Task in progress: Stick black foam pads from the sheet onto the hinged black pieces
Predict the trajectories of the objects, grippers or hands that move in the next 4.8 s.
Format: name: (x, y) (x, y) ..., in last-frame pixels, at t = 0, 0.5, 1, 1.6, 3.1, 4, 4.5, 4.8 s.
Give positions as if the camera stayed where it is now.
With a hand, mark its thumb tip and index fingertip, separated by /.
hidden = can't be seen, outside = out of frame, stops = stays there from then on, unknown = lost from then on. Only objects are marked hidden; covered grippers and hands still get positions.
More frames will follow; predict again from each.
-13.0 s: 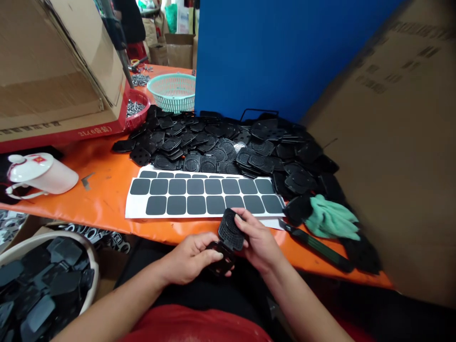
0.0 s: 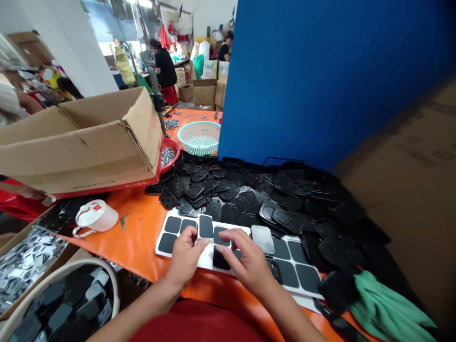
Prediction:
hinged black piece: (264, 251) (264, 251) (264, 251) (264, 251) (260, 268) (254, 267) stops
black foam pad: (206, 226) (213, 226) (220, 225) (237, 234) (280, 280) (254, 296) stops
white sheet of foam pads: (246, 255) (248, 253) (248, 254) (240, 253) (233, 249) stops
left hand: (210, 239)/(202, 240) (211, 239)/(218, 244) (214, 237)/(216, 244) (196, 228)/(193, 232) (245, 276)/(240, 268) (244, 274)/(242, 276) stops
right hand: (222, 245)/(219, 237) (220, 242)/(213, 235) (231, 238)/(214, 233) (256, 242)/(244, 242) (297, 277)/(294, 276) (259, 282)/(260, 291) stops

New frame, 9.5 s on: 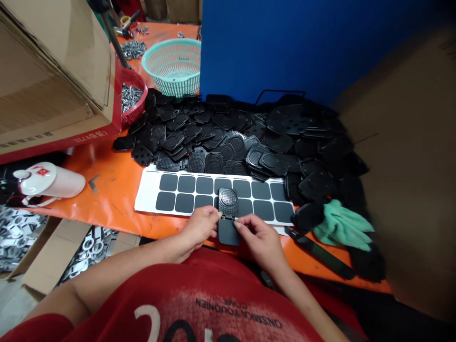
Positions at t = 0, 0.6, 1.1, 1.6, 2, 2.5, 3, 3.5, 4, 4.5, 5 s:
hinged black piece: (229, 216) (226, 215) (213, 207) (156, 191) (113, 180) (110, 194) stops
hinged black piece: hidden hidden hidden (272, 160) (258, 177) (224, 211) (247, 218) (220, 219) (227, 214) (230, 220) (227, 221)
black foam pad: (229, 232) (227, 236) (215, 230) (175, 221) (144, 215) (107, 207) stops
green and black utility knife: (323, 255) (323, 255) (323, 255) (323, 255) (323, 255) (323, 255) (323, 255) (323, 255) (323, 267) (289, 268) (307, 245)
left hand: (225, 211)/(220, 218) (234, 222)/(225, 215) (227, 213)/(220, 207) unknown
right hand: (236, 221)/(236, 227) (237, 225)/(231, 220) (225, 221)/(215, 219) (279, 169)/(274, 157) (275, 170)/(266, 167) (217, 226)/(224, 196) (255, 208)/(256, 194) (290, 236)/(290, 218) (297, 257)/(291, 235) (262, 256)/(251, 231) (289, 237)/(283, 220)

